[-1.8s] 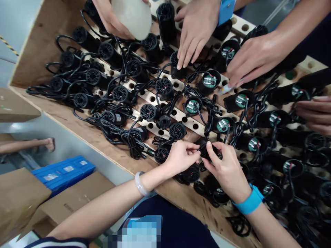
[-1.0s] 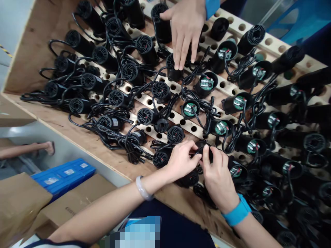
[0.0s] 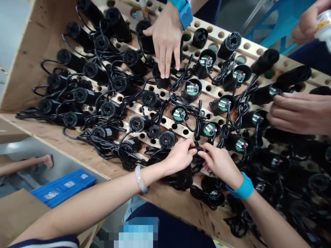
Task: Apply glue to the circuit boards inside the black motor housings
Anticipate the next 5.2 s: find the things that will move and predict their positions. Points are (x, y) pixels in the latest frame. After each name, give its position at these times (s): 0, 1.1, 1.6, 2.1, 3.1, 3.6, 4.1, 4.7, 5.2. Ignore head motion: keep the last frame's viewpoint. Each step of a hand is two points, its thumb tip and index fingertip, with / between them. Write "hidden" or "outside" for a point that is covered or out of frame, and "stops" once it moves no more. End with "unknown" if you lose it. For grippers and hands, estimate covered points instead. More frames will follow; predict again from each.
black vented motor cap: (198, 150) (197, 155) (196, 153) (196, 155) (200, 155) (201, 155) (201, 155) (204, 158) (203, 154)
left hand: (194, 150)/(194, 151) (197, 165)/(196, 149) (197, 163)/(196, 149) (197, 162)/(196, 150) (199, 151)/(198, 151) (200, 150)/(198, 152) (202, 149)/(197, 151) (222, 167)/(205, 152) (220, 163)/(202, 152)
right hand: (199, 152)/(196, 151) (200, 160)/(196, 145) (200, 159)/(195, 145) (201, 156)/(193, 148) (199, 160)/(194, 151) (196, 161)/(193, 156) (197, 159)/(193, 147) (194, 162)/(197, 153) (197, 160)/(195, 151)

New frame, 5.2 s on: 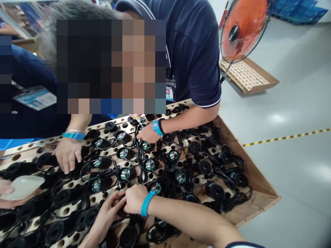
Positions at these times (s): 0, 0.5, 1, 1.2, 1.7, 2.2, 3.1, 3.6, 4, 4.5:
black vented motor cap: (123, 200) (124, 199) (125, 206) (127, 205) stops
left hand: (130, 197)/(126, 198) (131, 196)/(128, 195) (118, 208)/(122, 199) (124, 218)/(122, 207) (127, 205)/(125, 204) (128, 211)/(125, 206) (121, 217)/(123, 206) (121, 200)/(124, 200) (86, 217)/(95, 209) (76, 229)/(81, 221)
right hand: (124, 208)/(127, 200) (127, 205)/(127, 200) (127, 205)/(128, 205) (129, 204)/(128, 206) (125, 199)/(129, 206) (125, 199)/(130, 206) (133, 198)/(131, 194) (130, 206)/(127, 200) (124, 203)/(131, 191) (121, 217)/(127, 205)

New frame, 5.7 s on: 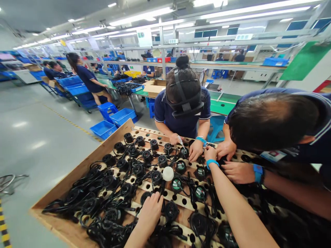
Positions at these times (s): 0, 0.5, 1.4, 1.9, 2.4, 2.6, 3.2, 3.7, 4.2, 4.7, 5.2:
small glue bottle: hidden (211, 170) outside outside outside outside outside outside outside outside outside
left hand: (157, 208)/(163, 197) (169, 215)/(174, 198) outside outside outside outside outside outside outside outside outside
right hand: (203, 147)/(205, 148) (214, 173)/(212, 173) outside outside outside outside outside outside outside outside outside

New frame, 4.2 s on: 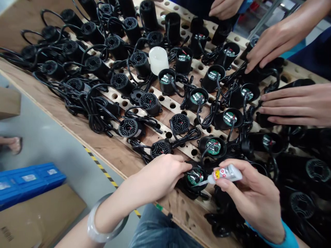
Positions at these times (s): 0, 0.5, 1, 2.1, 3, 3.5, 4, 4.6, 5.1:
small glue bottle: (224, 174) (221, 172) (226, 174) (226, 173) (224, 180) (235, 180) (230, 179) (274, 167) (177, 97)
left hand: (185, 171)/(193, 173) (185, 171)/(194, 172) (185, 171)/(194, 172) (184, 172)/(194, 171) (182, 169)/(196, 168) (183, 169)/(197, 168) (184, 169)/(196, 169) (185, 176)/(192, 173) (103, 148)/(122, 140)
right hand: (217, 177)/(220, 168) (215, 174)/(217, 166) (219, 174)/(221, 167) (220, 174)/(223, 166) (217, 182)/(221, 174) (228, 181)/(231, 173) (225, 179)/(227, 175) (295, 169)/(281, 159) (170, 103)/(170, 95)

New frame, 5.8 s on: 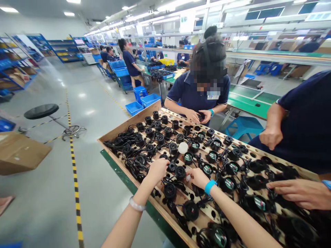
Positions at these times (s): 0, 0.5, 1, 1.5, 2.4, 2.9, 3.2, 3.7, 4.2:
black vented motor cap: hidden hidden (226, 227) (248, 238) (238, 241) (224, 239) stops
left hand: (167, 166)/(170, 166) (170, 165)/(174, 164) (232, 224)/(225, 213) (211, 233)/(212, 229) outside outside outside stops
right hand: (186, 178)/(187, 178) (194, 181)/(192, 176) (229, 246)/(220, 213) (252, 228)/(238, 223) outside/(229, 228) outside/(220, 231) stops

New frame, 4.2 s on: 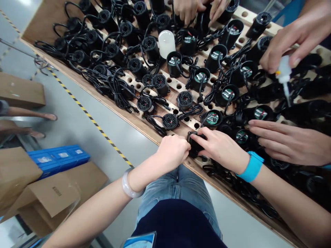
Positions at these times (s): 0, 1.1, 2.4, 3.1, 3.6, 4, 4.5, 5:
left hand: (186, 150)/(187, 151) (192, 145)/(191, 142) (197, 134)/(196, 135) (190, 135)/(199, 135) (196, 140)/(198, 135) (195, 139)/(197, 134) (197, 139)/(198, 135) (199, 135)/(198, 135)
right hand: (201, 151)/(193, 137) (198, 151)/(190, 137) (199, 139)/(199, 137) (198, 138)/(198, 136) (198, 140)/(198, 136) (193, 145)/(197, 136) (197, 144)/(199, 136) (196, 141)/(199, 136)

